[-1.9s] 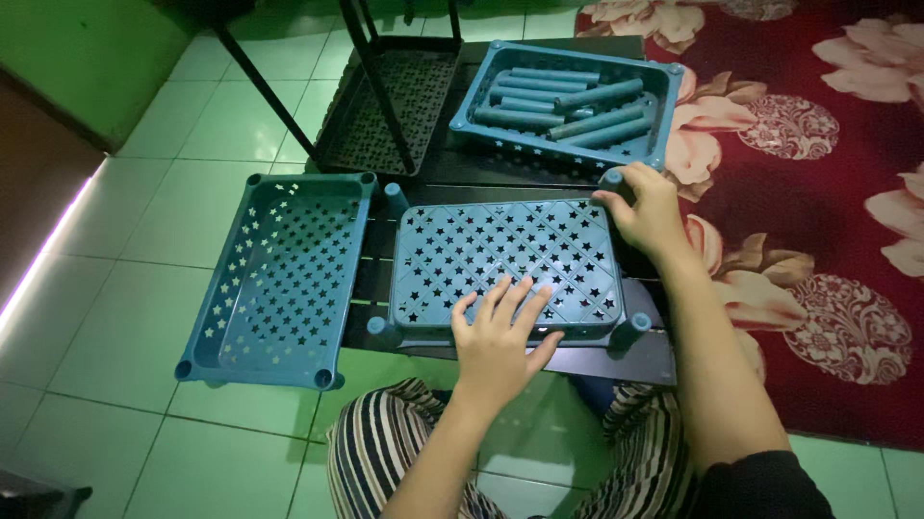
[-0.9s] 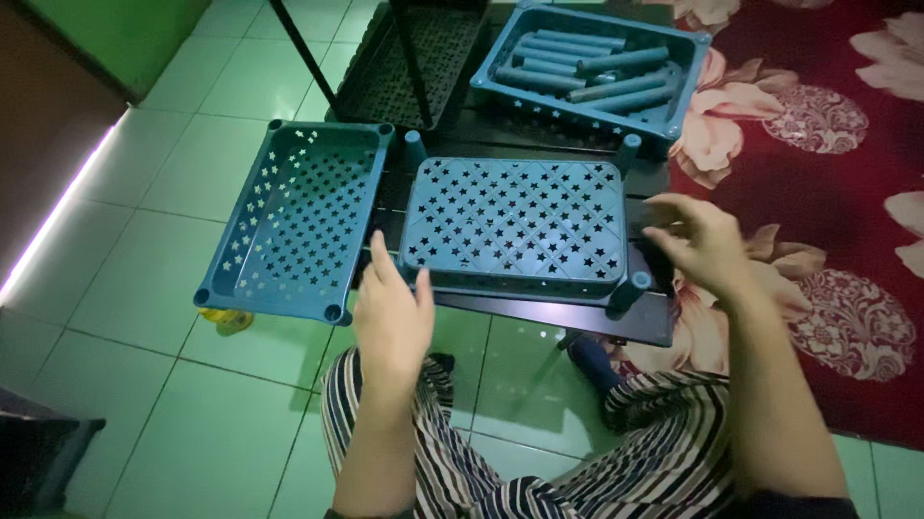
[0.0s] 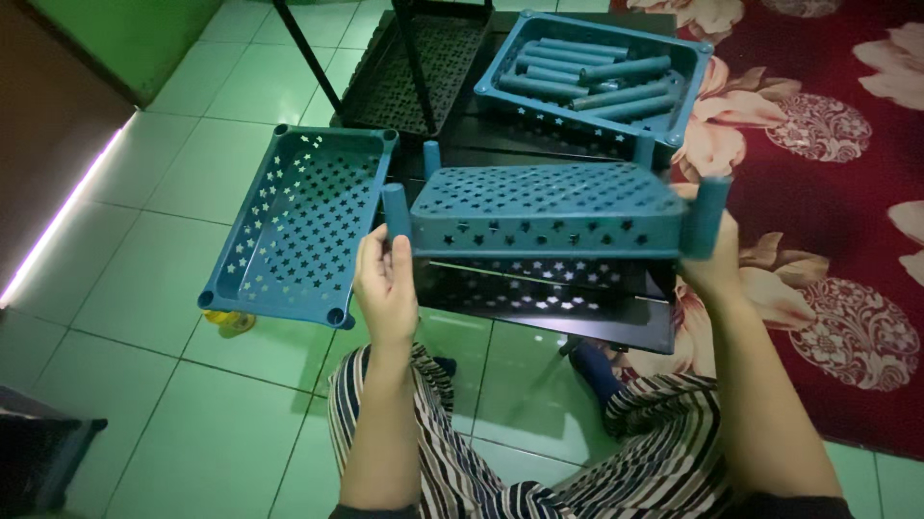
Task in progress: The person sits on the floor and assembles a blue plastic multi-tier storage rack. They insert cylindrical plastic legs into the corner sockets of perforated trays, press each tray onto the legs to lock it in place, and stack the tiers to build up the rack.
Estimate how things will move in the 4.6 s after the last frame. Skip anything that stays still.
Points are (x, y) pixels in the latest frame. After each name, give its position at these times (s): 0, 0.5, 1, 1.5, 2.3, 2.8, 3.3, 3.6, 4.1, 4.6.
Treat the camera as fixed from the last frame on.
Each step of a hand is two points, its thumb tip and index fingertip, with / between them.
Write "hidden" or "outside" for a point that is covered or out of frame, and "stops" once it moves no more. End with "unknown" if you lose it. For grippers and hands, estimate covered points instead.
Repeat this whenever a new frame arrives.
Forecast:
blue perforated tray with short feet: (549, 209) (570, 188) (552, 222) (557, 218) (540, 210) (537, 207) (545, 206) (543, 203) (549, 212) (546, 214)
left hand: (402, 239)/(396, 224) (433, 241)/(393, 187) (373, 232)/(410, 201) (369, 236)/(393, 203) (444, 283)/(425, 270) (440, 277)/(433, 268) (447, 277)/(434, 269) (444, 282)/(405, 251) (434, 274)/(429, 253) (436, 275)/(420, 263)
right hand: (663, 223)/(670, 200) (730, 178)/(732, 184) (669, 205)/(673, 213) (669, 205)/(674, 214) (421, 278)/(405, 248) (420, 278)/(413, 258) (422, 278)/(414, 257) (536, 266)/(526, 233) (685, 279)/(686, 260) (686, 276)/(682, 267)

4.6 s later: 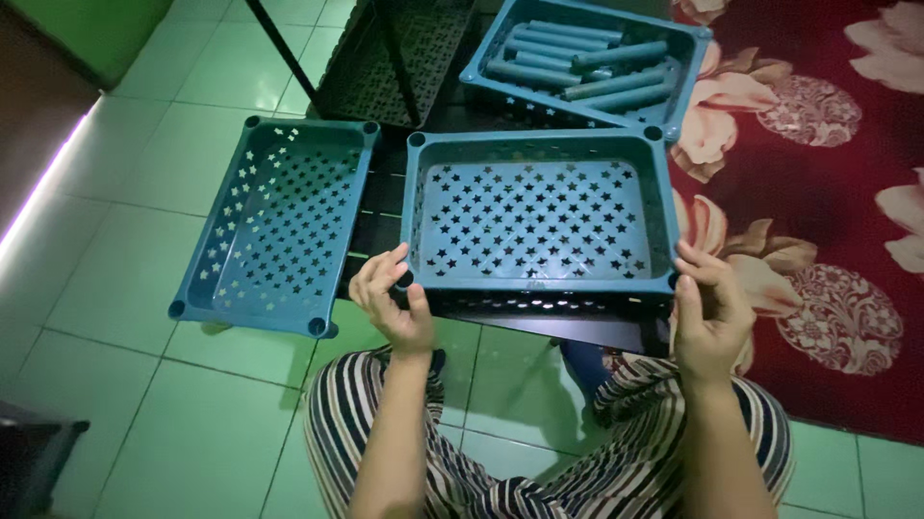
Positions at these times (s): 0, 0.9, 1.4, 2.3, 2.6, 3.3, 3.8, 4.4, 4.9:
blue perforated tray of tubes: (585, 66) (585, 66) (585, 66) (582, 59) (587, 55) (602, 57) (570, 69) (555, 76) (555, 76)
blue plastic tube leg: (615, 84) (615, 84) (615, 84) (615, 84) (615, 84) (615, 84) (615, 84) (615, 84) (576, 102)
right hand: (683, 277)/(679, 268) (698, 281)/(687, 267) (735, 219)/(703, 223) (670, 108)/(669, 127) (677, 116)/(677, 124) (689, 110)/(683, 123) (668, 113)/(667, 123) (671, 87)/(679, 77) (630, 95)/(611, 83)

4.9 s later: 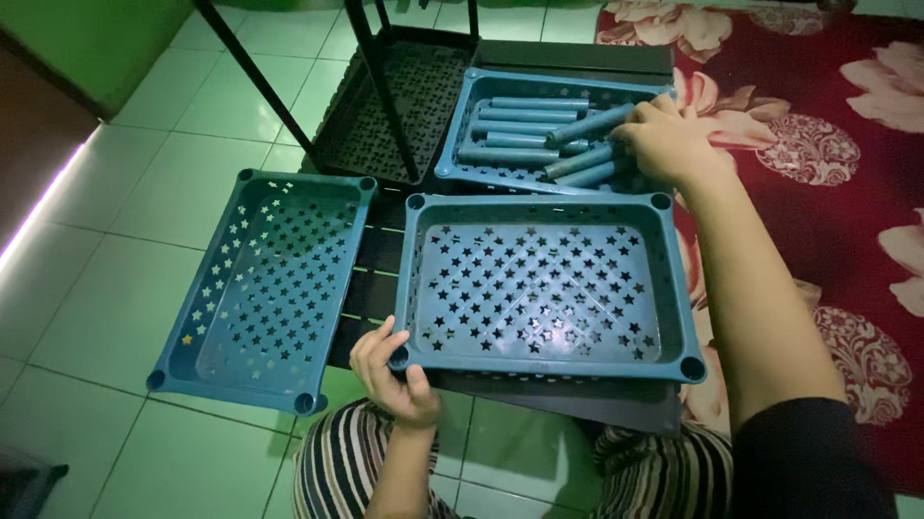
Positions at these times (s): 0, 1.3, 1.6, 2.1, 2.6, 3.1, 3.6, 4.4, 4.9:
blue plastic tube leg: (580, 161) (842, 341) (769, 180) (720, 163) (718, 160) (710, 161) (703, 160) stops
left hand: (417, 363)/(401, 332) (536, 382)/(531, 357) (535, 379)/(529, 356) (538, 377)/(531, 353) (538, 376)/(532, 355) (536, 375)/(531, 353) (554, 377)/(529, 360) (543, 362)/(531, 353) (545, 366)/(534, 356)
right hand: (634, 149)/(614, 137) (821, 224)/(806, 245) (754, 92)/(751, 105) (690, 92)/(696, 103) (684, 91)/(690, 109) (687, 105)/(696, 114) (675, 106)/(688, 121) (664, 117)/(682, 131) (670, 113)/(677, 144)

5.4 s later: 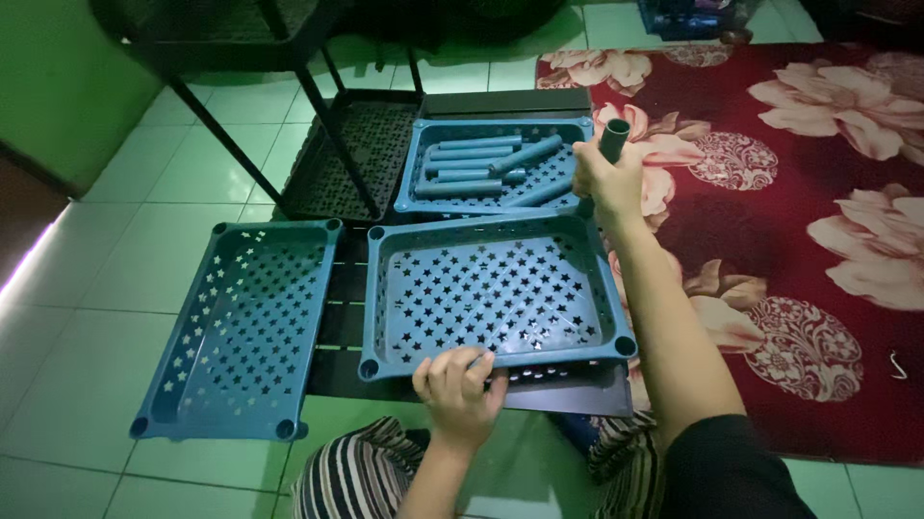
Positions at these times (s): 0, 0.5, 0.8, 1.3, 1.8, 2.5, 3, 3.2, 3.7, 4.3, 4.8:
blue plastic tube leg: (525, 156) (525, 156) (525, 156) (525, 156) (525, 156) (522, 163) (693, 148) (694, 200) (690, 242) (734, 287) (703, 332)
right hand: (578, 145)/(591, 158) (578, 163)/(591, 153) (577, 153)/(587, 166) (579, 153)/(582, 166) (639, 138)/(600, 145) (537, 183)/(516, 158) (709, 156)/(725, 145) (723, 219)/(720, 217) (685, 263)/(663, 233) (709, 285)/(706, 262) (667, 294)/(671, 315)

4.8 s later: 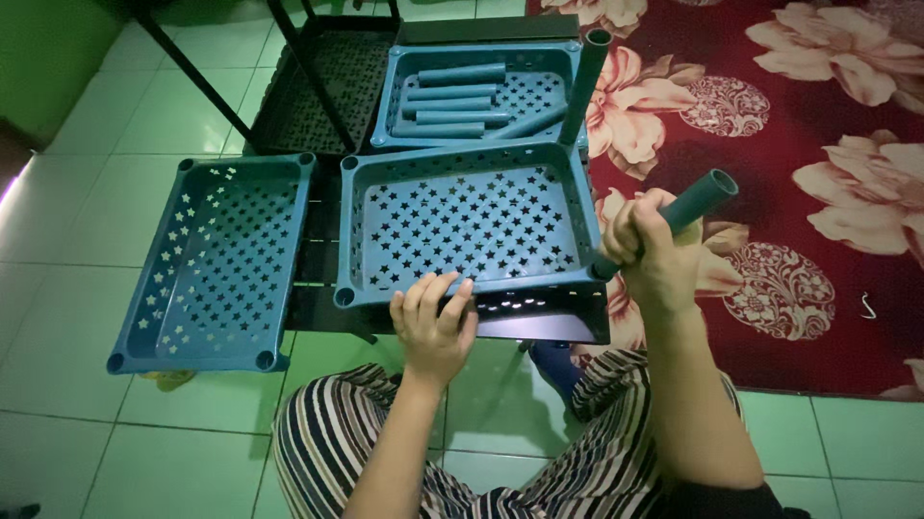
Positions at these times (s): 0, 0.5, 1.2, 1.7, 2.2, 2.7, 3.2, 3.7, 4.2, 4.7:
blue plastic tube leg: (664, 225) (638, 232) (620, 247) stops
right hand: (638, 207)/(641, 229) (607, 221)/(613, 240) (588, 240)/(601, 236) (603, 209)/(612, 229) (615, 215)/(622, 234) (610, 214)/(616, 233) (600, 213)/(609, 225) (594, 215)/(608, 243) (592, 233)/(608, 252) (591, 230)/(610, 250)

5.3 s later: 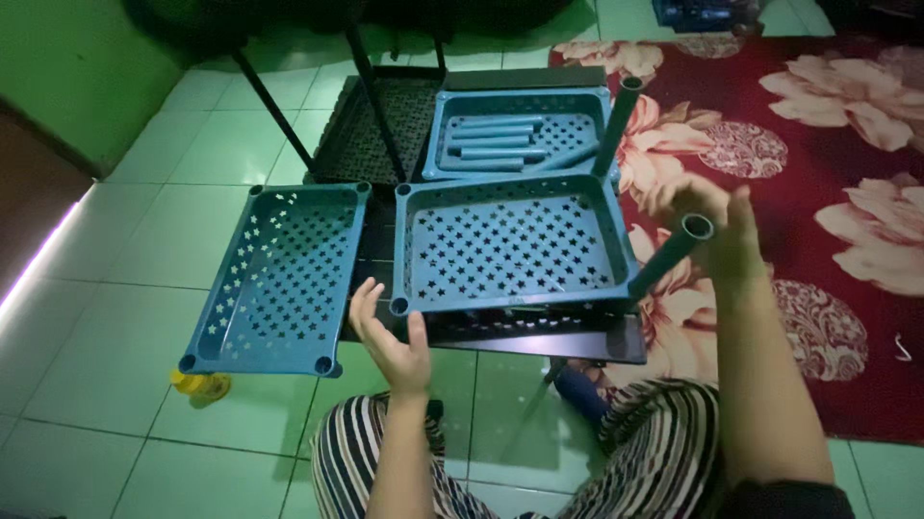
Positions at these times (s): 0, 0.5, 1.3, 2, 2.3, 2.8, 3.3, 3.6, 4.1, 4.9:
blue plastic tube leg: (564, 159) (558, 162) (766, 107) (510, 261) (503, 248) (475, 271) (350, 239) (368, 154) (395, 159) (400, 162)
left hand: (415, 311)/(380, 288) (406, 301)/(395, 282) (416, 303)/(402, 285) (416, 307)/(403, 290) (414, 308)/(403, 290) (425, 308)/(402, 281) (341, 216)/(336, 213) (369, 121)/(375, 144) (403, 126)/(404, 144) (416, 137)/(417, 146)
right hand: (737, 195)/(670, 204) (595, 155)/(577, 140) (755, 152)/(746, 149) (562, 257)/(550, 237) (558, 262)/(554, 236) (531, 294)/(527, 266) (471, 309)/(485, 257) (474, 311)/(508, 296) (472, 313)/(500, 279) (473, 311)/(505, 297)

